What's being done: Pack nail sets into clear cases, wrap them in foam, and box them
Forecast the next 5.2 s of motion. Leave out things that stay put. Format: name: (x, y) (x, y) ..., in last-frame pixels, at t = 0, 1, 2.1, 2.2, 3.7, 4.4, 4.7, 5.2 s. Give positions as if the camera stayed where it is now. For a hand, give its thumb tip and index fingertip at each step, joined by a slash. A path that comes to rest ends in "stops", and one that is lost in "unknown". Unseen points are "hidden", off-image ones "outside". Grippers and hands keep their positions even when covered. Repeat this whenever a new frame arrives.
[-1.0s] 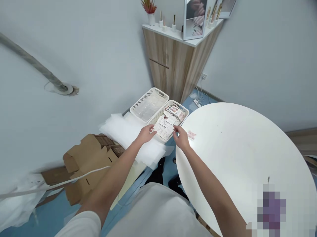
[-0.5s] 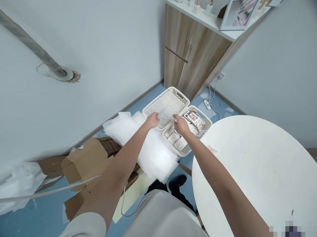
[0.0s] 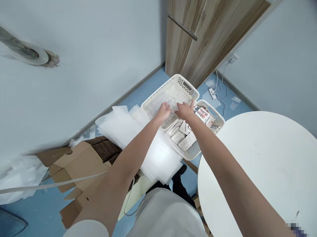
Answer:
clear plastic hinged case: (172, 105) (173, 116) outside outside outside outside outside outside
left hand: (171, 110)/(167, 102) (167, 114)/(168, 109) outside/(268, 226) outside/(272, 236) outside outside outside outside
right hand: (175, 111)/(177, 108) (181, 116)/(177, 112) outside outside outside outside outside outside

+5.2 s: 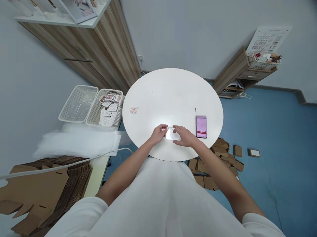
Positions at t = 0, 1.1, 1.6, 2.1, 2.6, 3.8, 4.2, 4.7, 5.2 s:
left hand: (168, 129)/(168, 127) (171, 144)/(172, 127) (171, 143)/(171, 127) (171, 143)/(172, 126) (172, 142)/(172, 126) (166, 134)/(166, 134) (166, 134)/(166, 134) stops
right hand: (176, 142)/(173, 135) (176, 143)/(174, 134) (175, 141)/(173, 132) (175, 141)/(173, 132) (175, 141)/(175, 132) (178, 125)/(175, 125) (180, 125)/(177, 122) (177, 141)/(175, 133) (176, 139)/(174, 137)

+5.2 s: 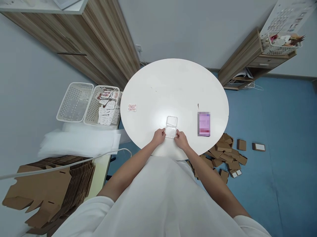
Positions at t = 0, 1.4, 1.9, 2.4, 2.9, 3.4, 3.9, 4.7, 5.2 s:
pink nail set card: (132, 107) (132, 107) (132, 107) (132, 108) (132, 108) (132, 109) (148, 121) (170, 134) (170, 133)
left hand: (165, 135)/(167, 134) (161, 138)/(162, 132) (132, 126)/(130, 121) (128, 113)/(128, 104) (127, 113)/(130, 105) (129, 114)/(130, 105) (145, 127)/(147, 115) (166, 140)/(168, 129) (166, 138)/(168, 128)
right hand: (176, 138)/(175, 135) (176, 142)/(178, 133) (155, 126)/(153, 118) (136, 113)/(138, 104) (138, 113)/(137, 105) (137, 114)/(138, 106) (153, 128)/(154, 116) (173, 140)/(174, 130) (173, 139)/(175, 129)

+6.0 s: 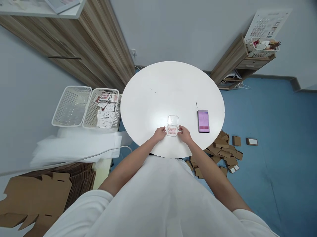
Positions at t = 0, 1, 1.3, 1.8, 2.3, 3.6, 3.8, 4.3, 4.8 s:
clear plastic hinged case: (172, 126) (171, 129) (173, 128) (171, 132) (171, 133) (173, 131) (172, 130) (158, 126) (134, 113)
pink nail set card: (172, 130) (170, 134) (172, 134) (171, 134) (171, 133) (173, 132) (172, 130) (158, 126) (135, 113)
left hand: (166, 134)/(167, 129) (167, 133)/(168, 132) (168, 133)/(169, 131) (166, 131)/(168, 130) (166, 131)/(169, 131) (169, 135)/(166, 131) (168, 134)/(165, 128) (156, 130)/(154, 125) (134, 118)/(130, 113)
right hand: (179, 133)/(179, 126) (178, 130)/(176, 126) (179, 126)/(177, 123) (179, 128)/(177, 126) (179, 130)/(177, 127) (178, 133)/(179, 131) (177, 133)/(179, 129) (163, 131)/(165, 123) (138, 118)/(137, 113)

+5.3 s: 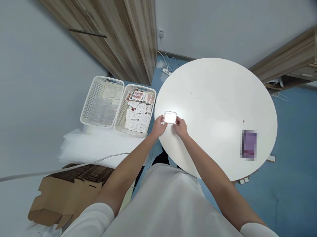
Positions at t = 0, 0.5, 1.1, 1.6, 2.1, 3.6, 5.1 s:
white foam sheet: hidden hidden hidden hidden (108, 154) (95, 163) (213, 152)
left hand: (167, 123)/(164, 116) (167, 126)/(164, 116) (168, 135)/(159, 123) (159, 174)/(154, 167) (136, 171)/(131, 164) (106, 173)/(114, 163) (213, 148)/(211, 142)
right hand: (175, 126)/(173, 122) (173, 129)/(178, 118) (179, 137)/(185, 124) (177, 164)/(173, 159) (141, 166)/(137, 158) (118, 178)/(121, 172) (239, 156)/(238, 151)

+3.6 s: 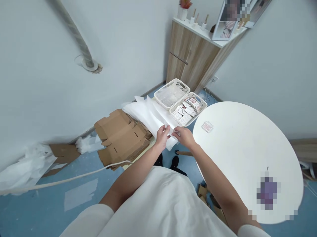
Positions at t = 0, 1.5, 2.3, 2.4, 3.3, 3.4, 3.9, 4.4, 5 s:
white foam sheet: (158, 119) (225, 171) (222, 152) (222, 152) (224, 153) (224, 154) (222, 160) stops
left hand: (168, 126)/(169, 126) (237, 167)/(235, 162) (218, 157)/(223, 160) (219, 158)/(222, 161) (217, 155)/(222, 151) (219, 160)/(222, 155) (212, 167)/(218, 162) (210, 172)/(216, 167) (209, 169)/(215, 164)
right hand: (173, 133)/(173, 133) (258, 190)/(257, 187) (235, 175)/(228, 166) (237, 175)/(232, 165) (239, 173)/(244, 167) (237, 178)/(243, 170) (228, 192)/(230, 183) (231, 190)/(230, 181) (231, 187)/(230, 180)

